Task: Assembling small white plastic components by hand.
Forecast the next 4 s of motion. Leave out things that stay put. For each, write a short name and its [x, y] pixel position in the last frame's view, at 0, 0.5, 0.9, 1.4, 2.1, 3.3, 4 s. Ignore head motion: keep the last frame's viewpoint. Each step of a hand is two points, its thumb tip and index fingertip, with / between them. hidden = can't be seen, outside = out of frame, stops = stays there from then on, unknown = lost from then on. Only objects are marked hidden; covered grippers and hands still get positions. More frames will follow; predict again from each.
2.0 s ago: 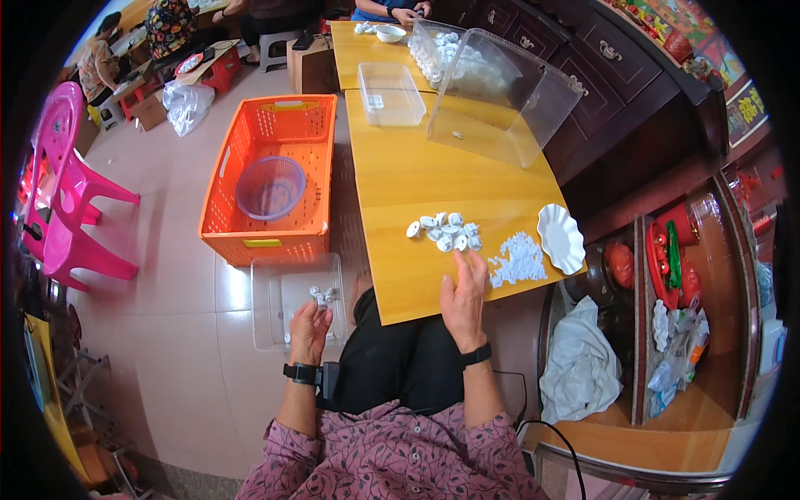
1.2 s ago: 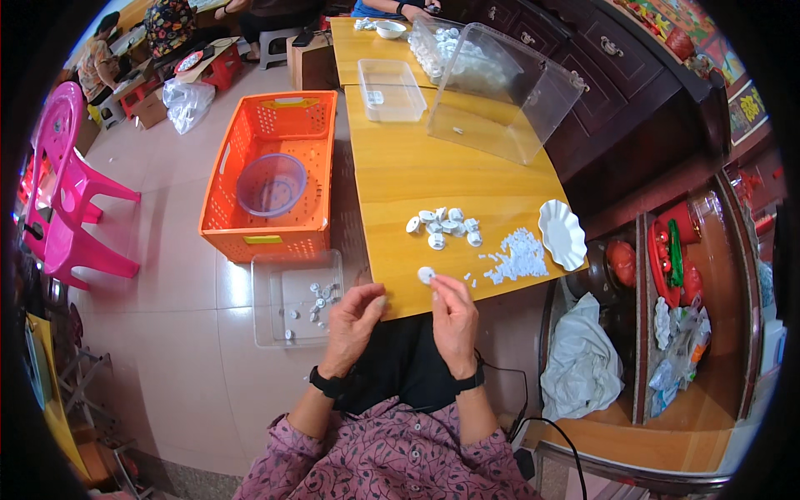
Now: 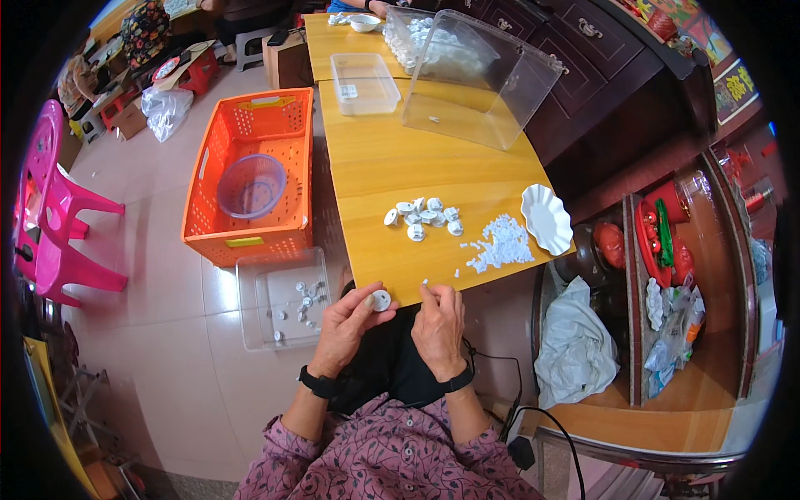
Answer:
tiny white plastic pin: [425, 284] [424, 296] [415, 306] [412, 309] [419, 286] [439, 289] [425, 299]
right hand: [426, 307]/[426, 287] [425, 306]/[424, 300] [422, 308]/[424, 306] [419, 311]/[418, 304] [422, 291]/[421, 297] [442, 288]/[442, 284] [431, 299]/[439, 290]

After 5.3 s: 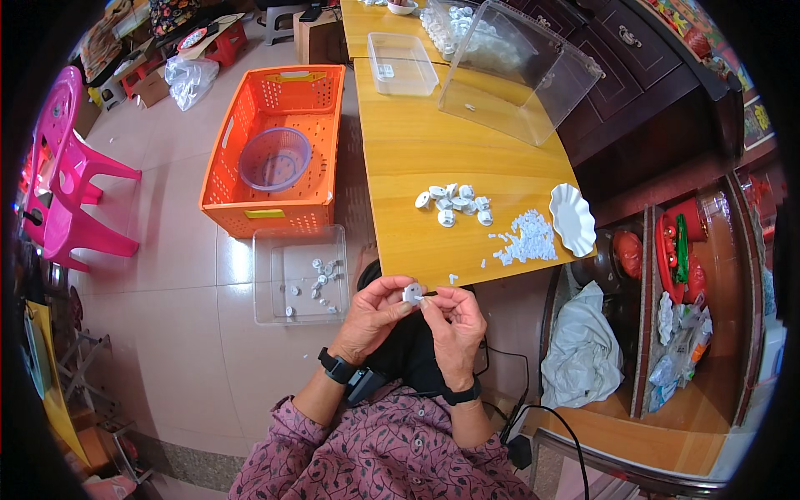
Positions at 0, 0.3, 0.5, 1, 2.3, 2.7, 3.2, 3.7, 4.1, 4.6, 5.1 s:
round white plastic cap: [412, 294] [413, 295] [413, 295] [414, 296] [411, 299] [412, 303] [411, 301] [340, 270] hidden hidden hidden
left hand: [406, 306]/[410, 281] [408, 308]/[410, 281] [409, 310]/[410, 283] [411, 311]/[412, 285] [410, 313]/[412, 288] [412, 316]/[414, 292] [411, 314]/[413, 290] [336, 270]/[336, 261] [311, 275]/[306, 271] [354, 271]/[354, 262] [403, 294]/[407, 289]
right hand: [427, 301]/[438, 289] [426, 301]/[438, 289] [424, 302]/[436, 291] [425, 305]/[432, 294] [424, 306]/[433, 296] [422, 308]/[431, 299] [421, 305]/[431, 297] [458, 293]/[462, 288] [456, 293]/[456, 282] [454, 287]/[456, 285] [450, 289]/[449, 292]

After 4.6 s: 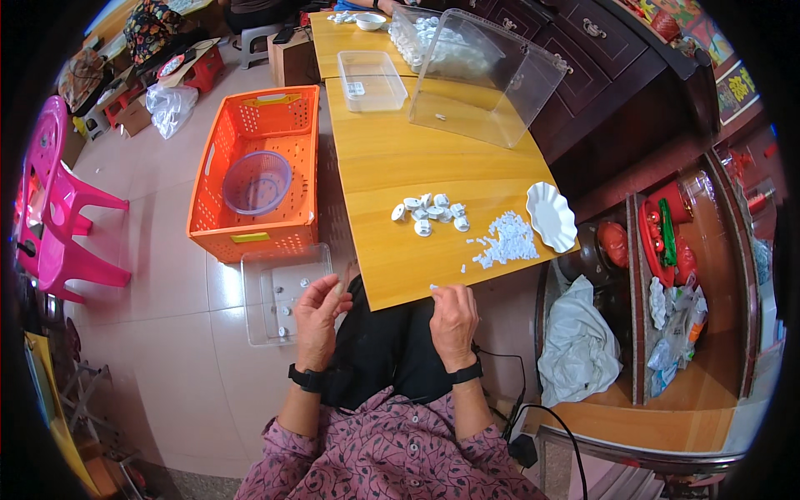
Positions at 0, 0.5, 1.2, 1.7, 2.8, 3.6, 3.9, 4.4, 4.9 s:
round white plastic cap: [399, 212] [399, 212] [399, 212] [399, 212] [404, 278] [404, 304] stops
tiny white plastic pin: [432, 289] [426, 295] [408, 307] hidden [423, 311] stops
left hand: [338, 287]/[338, 278] [387, 305]/[390, 301] [400, 306]/[401, 311] [396, 234]/[397, 215] [400, 282]/[399, 275] [404, 314]/[407, 292] [399, 311]/[402, 289] [390, 305]/[397, 289] [392, 307]/[403, 292]
right hand: [437, 294]/[438, 292] [433, 296]/[432, 300] [415, 312]/[413, 298] [422, 313]/[420, 304] stops

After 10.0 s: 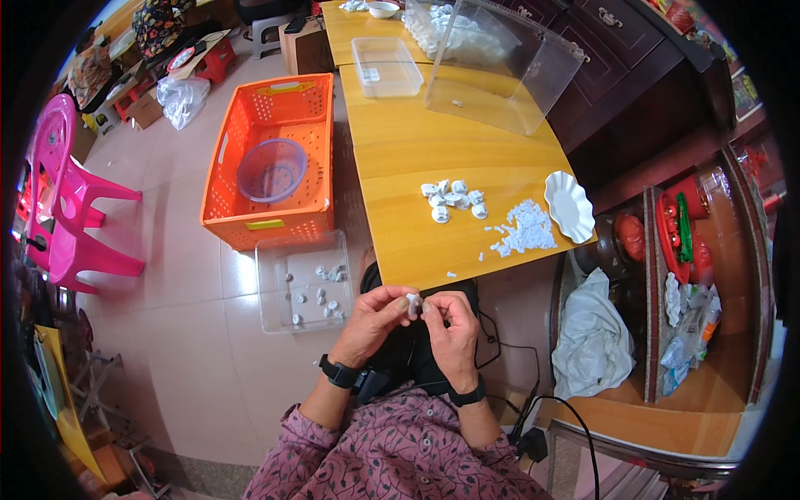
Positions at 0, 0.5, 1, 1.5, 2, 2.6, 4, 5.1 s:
round white plastic cap: [436, 201] [436, 201] [436, 201] [436, 201] [436, 201] [435, 207] [435, 295] [433, 294]
tiny white plastic pin: [451, 274] [449, 274] [447, 287] [443, 289] [442, 292] [453, 295] [448, 302] hidden
left hand: [403, 300]/[414, 291] [323, 273]/[328, 271] [366, 272]/[369, 266] [405, 287]/[406, 280] [426, 260]/[423, 253] [443, 235]/[447, 224] [410, 295]/[421, 283] [415, 293]/[426, 284]
right hand: [428, 305]/[431, 303] [454, 290]/[455, 273] [453, 288]/[452, 282] [446, 291]/[440, 283] [445, 294]/[441, 288] [452, 295]/[447, 286] [447, 303]/[446, 299] [441, 301]/[440, 301]

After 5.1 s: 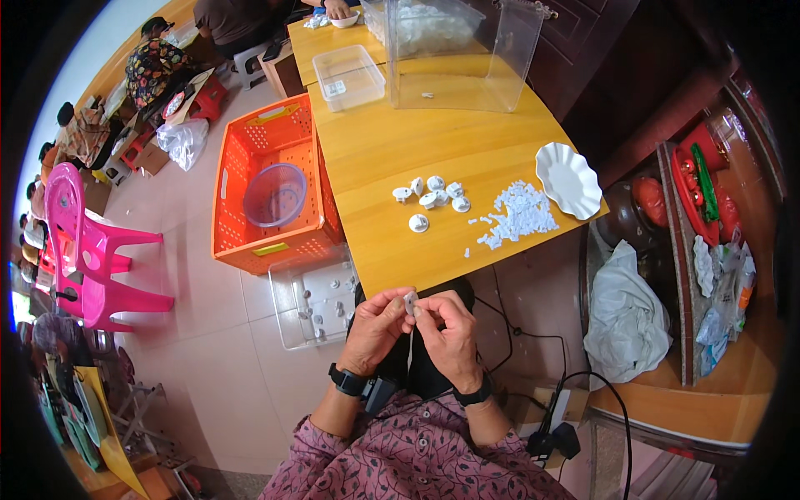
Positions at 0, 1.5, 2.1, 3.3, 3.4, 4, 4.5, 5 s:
round white plastic cap: [419, 224] [419, 224] [419, 224] [405, 236] [405, 239] [399, 258] stops
tiny white plastic pin: [468, 252] [468, 252] [468, 252] [468, 252] [468, 252] [469, 251] [454, 272] [439, 289]
left hand: [398, 301]/[410, 290] [395, 299]/[408, 298] [395, 298]/[409, 297] [317, 291]/[321, 292] [317, 290]/[322, 289] [381, 285]/[376, 276] [398, 289]/[393, 280] [402, 294]/[397, 286]
right hand: [421, 307]/[421, 307] [418, 307]/[422, 311] [414, 309]/[419, 313] [418, 259]/[412, 236] [417, 262]/[410, 240] [469, 279]/[473, 254] [459, 283]/[458, 272] [447, 288]/[443, 291]

